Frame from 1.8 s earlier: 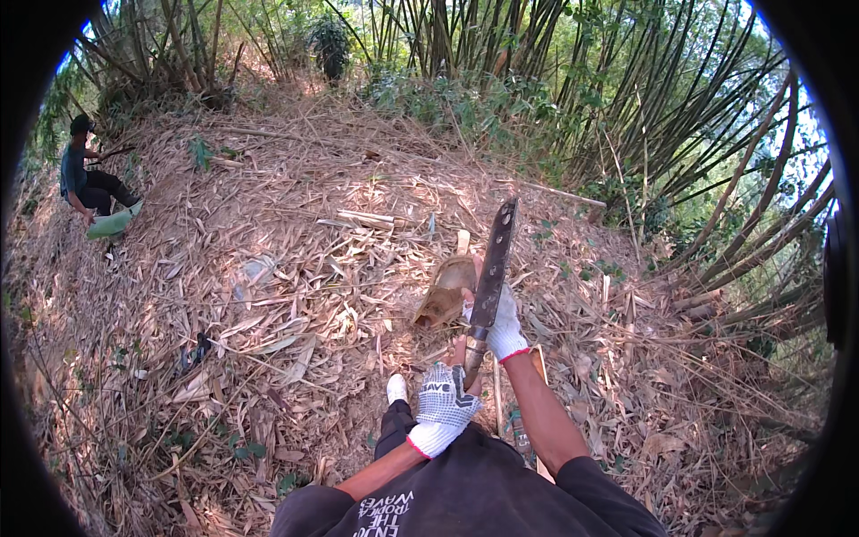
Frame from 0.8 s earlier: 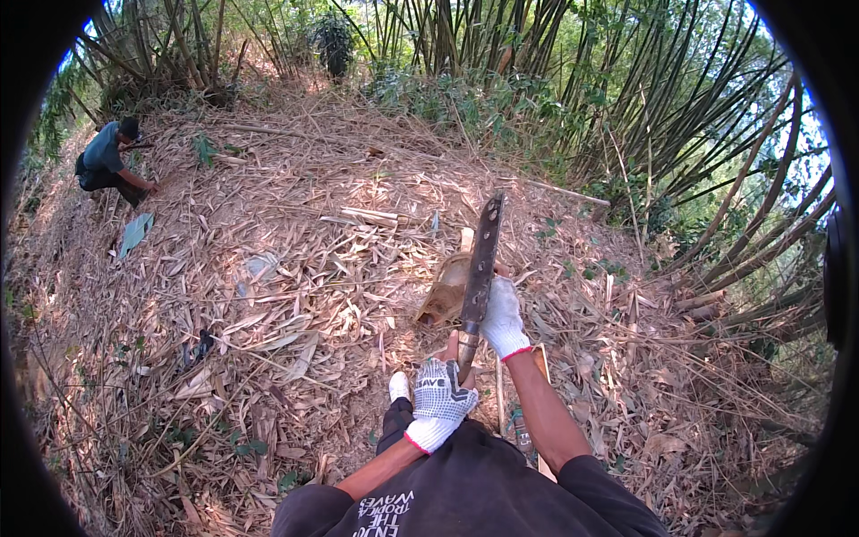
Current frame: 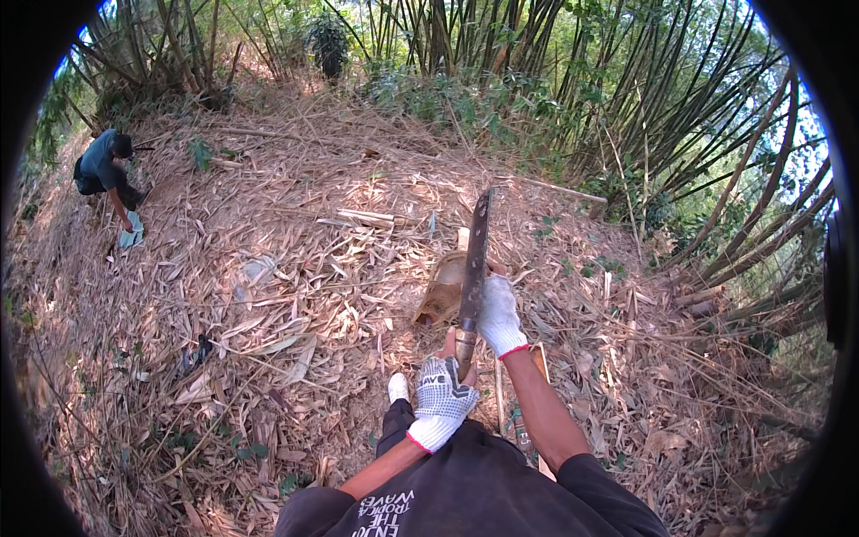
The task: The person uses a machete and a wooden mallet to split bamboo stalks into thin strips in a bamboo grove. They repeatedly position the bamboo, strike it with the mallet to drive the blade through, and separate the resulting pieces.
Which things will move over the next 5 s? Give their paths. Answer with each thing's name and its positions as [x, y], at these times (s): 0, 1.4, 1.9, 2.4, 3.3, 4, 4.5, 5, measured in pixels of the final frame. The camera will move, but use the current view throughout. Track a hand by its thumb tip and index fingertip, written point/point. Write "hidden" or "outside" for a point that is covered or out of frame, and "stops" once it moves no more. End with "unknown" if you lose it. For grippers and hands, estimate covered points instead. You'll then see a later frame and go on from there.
machete with wooden handle: [472, 289] [447, 253] hidden hidden [465, 266] [472, 263] [468, 269] [475, 272]
wooden stick mallet: hidden [496, 389] [496, 389] [498, 384] [596, 271] [631, 146] [547, 165] [508, 230]
long split bamboo stalk: [444, 287] [490, 272] [418, 277] [406, 279] [465, 266] stops
left hand: [470, 373]/[447, 331] [448, 319]/[437, 316] [401, 290]/[387, 285] [443, 299]/[423, 293] [471, 326]/[448, 297] [478, 329]/[451, 296] [475, 329]/[448, 298] [481, 325]/[456, 294]
right hand: [470, 295]/[476, 267] [507, 447]/[509, 449] [496, 424]/[499, 426] [497, 415]/[500, 416] [569, 363]/[575, 362] [567, 316]/[580, 309] [586, 328]/[601, 314] [576, 335]/[587, 320]

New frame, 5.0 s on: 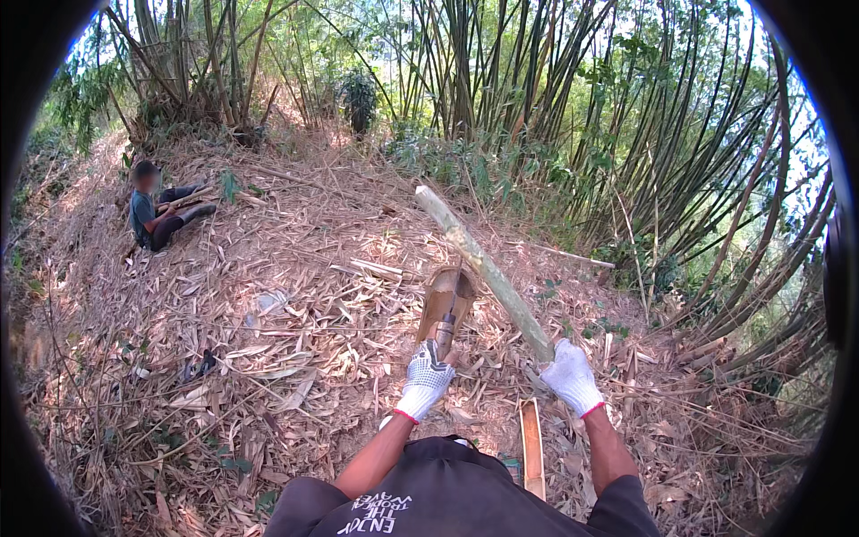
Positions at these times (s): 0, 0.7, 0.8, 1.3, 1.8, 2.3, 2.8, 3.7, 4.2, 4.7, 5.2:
machete with wooden handle: [452, 306] [444, 309] [453, 305] [440, 314] [441, 316] [433, 317] [426, 325] [408, 317] [421, 305] [423, 317] [419, 319]
wooden stick mallet: [489, 275] [493, 281] [505, 267] [651, 228] [622, 222] [481, 267] [475, 306] [470, 327] [548, 256] [472, 299] [457, 331]
long split bamboo stalk: [444, 301] [430, 311] [440, 312] [440, 309] [441, 313] [435, 310] [431, 305] [420, 296] [426, 295] [423, 290] [419, 277]
left hand: [455, 352]/[435, 324] [449, 355]/[429, 332] [454, 356]/[432, 330] [446, 361]/[425, 351] [436, 365]/[425, 358] [430, 369]/[418, 358] [425, 360]/[416, 352] [396, 345]/[388, 338] [397, 345]/[388, 340] [401, 353]/[392, 349] [401, 348]/[394, 345]
right hand: [543, 364]/[556, 353] [528, 374]/[536, 361] [522, 377]/[531, 360] [541, 315]/[551, 309] [549, 304]/[564, 293] [519, 338]/[530, 329] [510, 347]/[517, 340] [483, 376]/[489, 370] [495, 321]/[504, 315] [479, 348]/[490, 343] [465, 364]/[474, 364]

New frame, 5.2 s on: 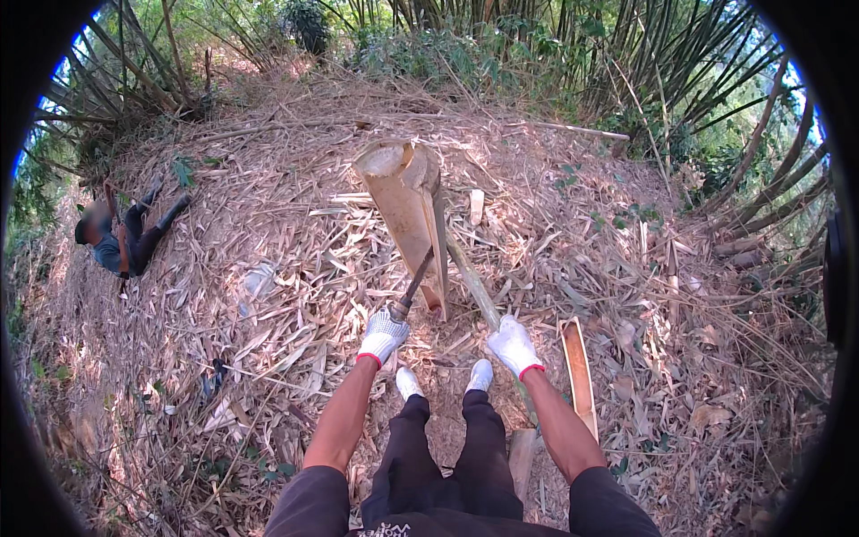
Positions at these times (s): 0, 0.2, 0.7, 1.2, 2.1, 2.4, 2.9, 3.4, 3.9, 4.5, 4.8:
machete with wooden handle: [419, 275] [417, 267] [420, 273] [430, 275] [424, 289] [419, 301] [433, 297] [431, 299] [433, 320] [432, 325] [435, 328]
wooden stick mallet: [472, 279] [478, 222] [476, 285] [485, 286] [498, 280] [557, 210] [562, 220] [510, 272] [519, 346] [512, 405] [512, 405]
long split bamboo stalk: [405, 217] [404, 210] [400, 206] [424, 205] [425, 202] [435, 197] [452, 196] [442, 196] [467, 225] [464, 235] [396, 250]
narrow bamboo strip: hidden hidden hidden hidden [465, 213] [474, 209] [497, 216] [492, 211] [522, 248] [520, 259] [431, 269]
left hand: [404, 321]/[395, 317] [401, 317]/[393, 312] [405, 320]/[394, 317] [413, 320]/[403, 315] [415, 327]/[406, 327] [416, 323]/[409, 325] [422, 331]/[415, 331] [421, 334]/[413, 334] [426, 352]/[417, 351] [430, 358]/[418, 354] [432, 364]/[421, 362]
right hand: [491, 333]/[503, 327] [491, 301]/[505, 288] [495, 332]/[503, 325] [502, 316]/[510, 308] [511, 315]/[519, 310] [508, 282]/[518, 274] [508, 303]/[515, 299] [502, 320]/[510, 315] [530, 387]/[540, 387] [536, 348]/[543, 339] [457, 233]/[466, 191]

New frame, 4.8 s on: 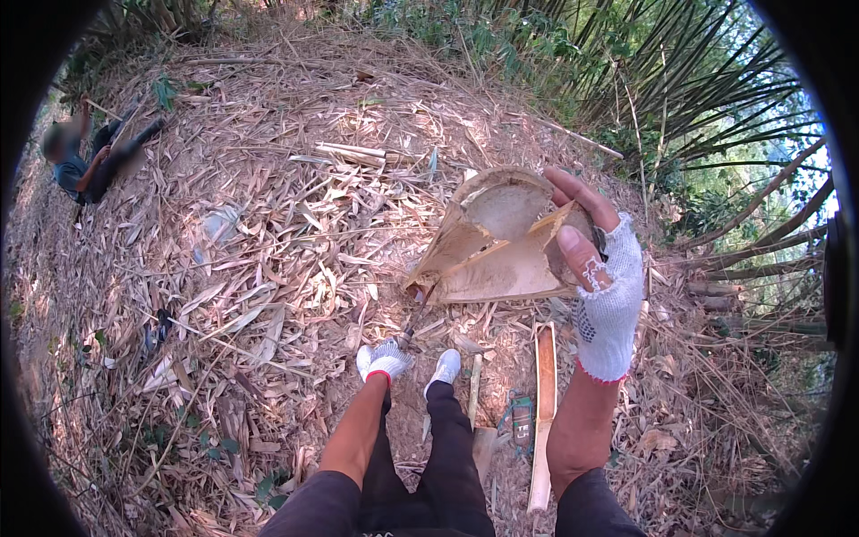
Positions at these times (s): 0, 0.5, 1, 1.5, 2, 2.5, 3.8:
machete with wooden handle: [419, 313] [400, 354] [400, 354] [400, 354] [400, 354] [400, 354] hidden
long split bamboo stalk: [463, 231] [449, 274] [446, 304] [431, 243] [339, 251] [327, 282] [429, 255]
narrow bamboo strip: [513, 268] [471, 270] [408, 283] [407, 271] [519, 368] [510, 389] [544, 395]
left hand: [410, 353]/[396, 347] [500, 183]/[470, 157] [486, 198]/[437, 213] [448, 128]/[403, 150] [218, 122]/[208, 150] [184, 191]/[189, 242] [365, 146]/[354, 140]
right hand: [574, 233]/[578, 178] [508, 270]/[517, 215] [433, 309]/[439, 244] [474, 311]/[489, 274] [634, 435]/[631, 401] [622, 461]/[612, 453] [609, 482]/[603, 476]

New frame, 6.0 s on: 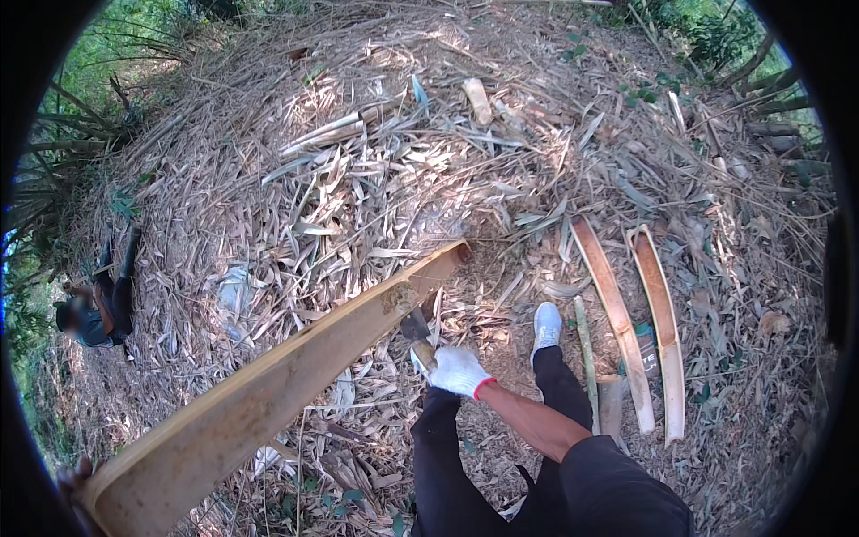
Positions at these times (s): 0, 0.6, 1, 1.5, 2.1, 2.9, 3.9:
right hand: [433, 369]/[443, 367] [762, 494]/[756, 469] outside/[746, 514] unknown

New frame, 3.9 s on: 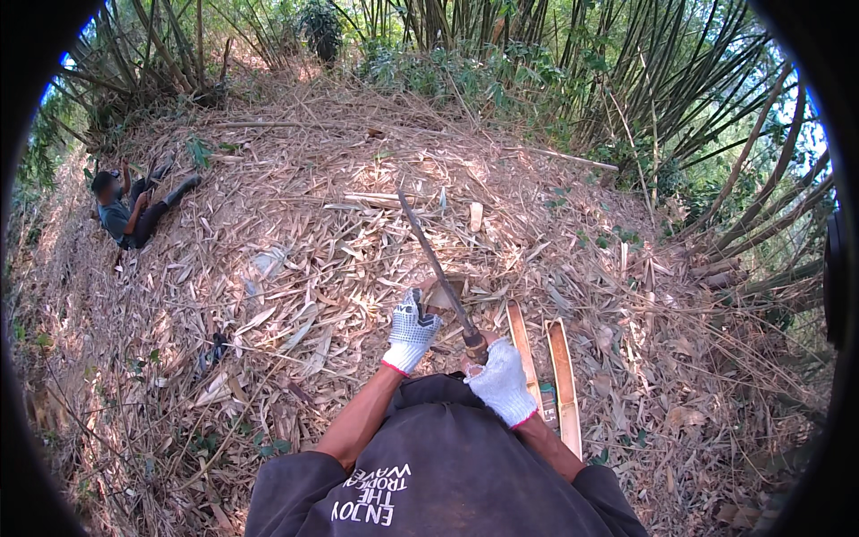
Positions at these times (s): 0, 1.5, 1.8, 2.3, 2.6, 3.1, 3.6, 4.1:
machete with wooden handle: [444, 283] [444, 277] [445, 274] [454, 263] [447, 252] [445, 260] [442, 263] [432, 260]
long split bamboo stalk: [443, 295] [441, 289] [442, 287] [450, 281] [443, 269] [443, 268] [434, 272] [426, 272]
left hand: [432, 312]/[427, 287] [432, 309]/[427, 282] [428, 307]/[425, 269] [480, 388]/[475, 349] [490, 361]/[477, 333] [463, 350]/[436, 322] [462, 349]/[439, 326] [452, 346]/[431, 324]
right hand: [464, 363]/[476, 336] [464, 358]/[478, 336] [464, 354]/[480, 332] [458, 331]/[482, 326] [450, 318]/[475, 320] [468, 267]/[463, 231] [461, 272]/[459, 246] [449, 265]/[452, 247]

